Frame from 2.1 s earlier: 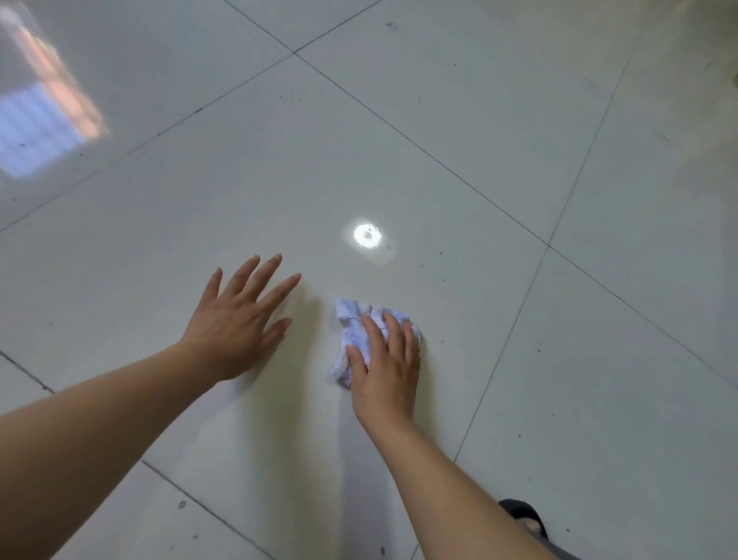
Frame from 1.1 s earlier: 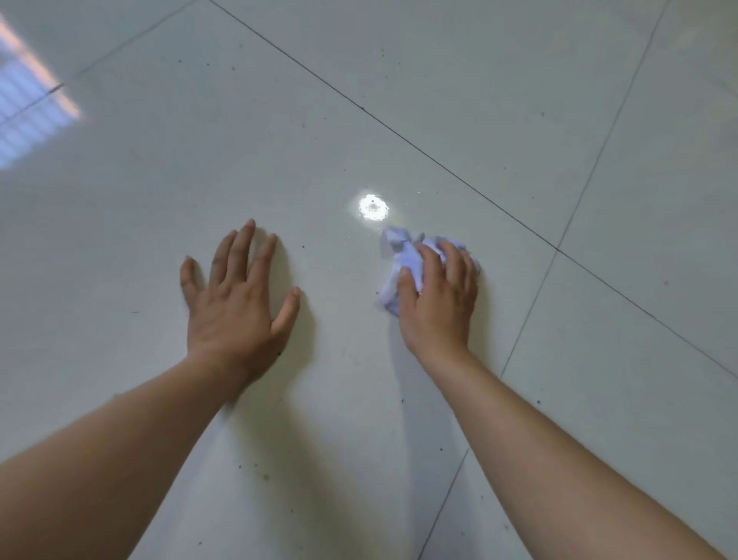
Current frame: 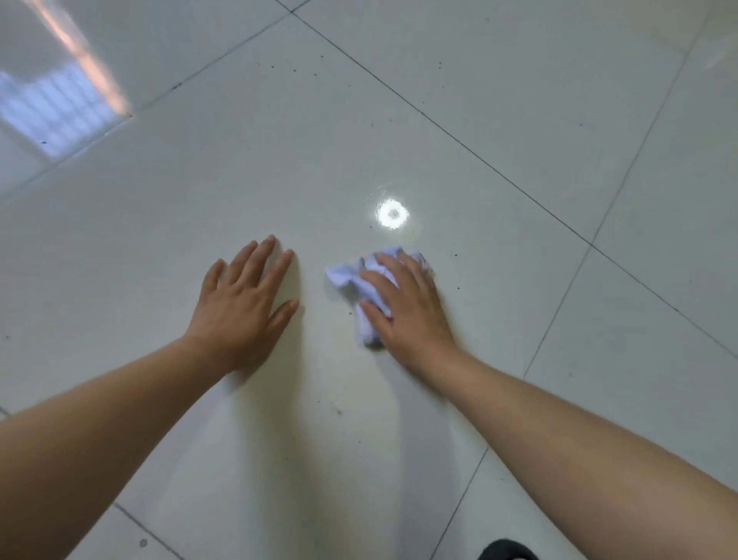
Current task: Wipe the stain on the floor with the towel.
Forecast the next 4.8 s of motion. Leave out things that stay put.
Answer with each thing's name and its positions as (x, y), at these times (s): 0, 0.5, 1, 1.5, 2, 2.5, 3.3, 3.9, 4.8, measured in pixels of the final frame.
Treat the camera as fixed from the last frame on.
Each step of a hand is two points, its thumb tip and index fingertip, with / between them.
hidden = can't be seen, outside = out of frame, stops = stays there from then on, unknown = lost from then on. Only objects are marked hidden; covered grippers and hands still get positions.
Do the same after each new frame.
small pale lavender towel: (376, 289) (372, 414) (319, 325) (208, 310) (113, 435) (12, 429) outside outside outside
left hand: (296, 298)/(284, 247) (284, 339)/(278, 280) (181, 386)/(192, 324) (11, 459)/(12, 386) outside outside outside outside outside
right hand: (366, 297)/(365, 274) (359, 425)/(364, 390) (294, 331)/(316, 296) (167, 325)/(204, 284) (99, 465)/(103, 423) outside outside outside outside

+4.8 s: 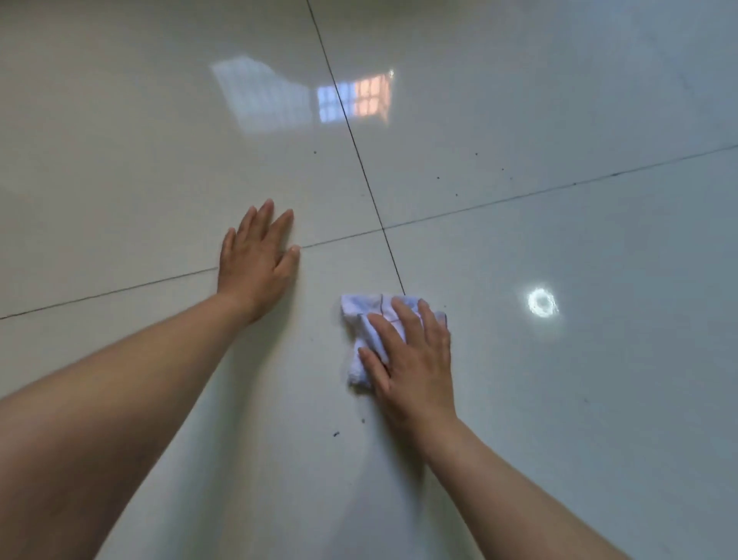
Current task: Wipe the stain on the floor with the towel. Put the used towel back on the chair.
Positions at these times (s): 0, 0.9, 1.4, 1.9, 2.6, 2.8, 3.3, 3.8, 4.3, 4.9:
small pale lavender towel: (386, 330) (376, 409) (351, 532) hidden hidden hidden hidden hidden hidden hidden
left hand: (293, 246)/(286, 211) (288, 410)/(287, 359) outside unknown
right hand: (366, 345)/(373, 319) (367, 425)/(369, 394) outside/(338, 417) unknown

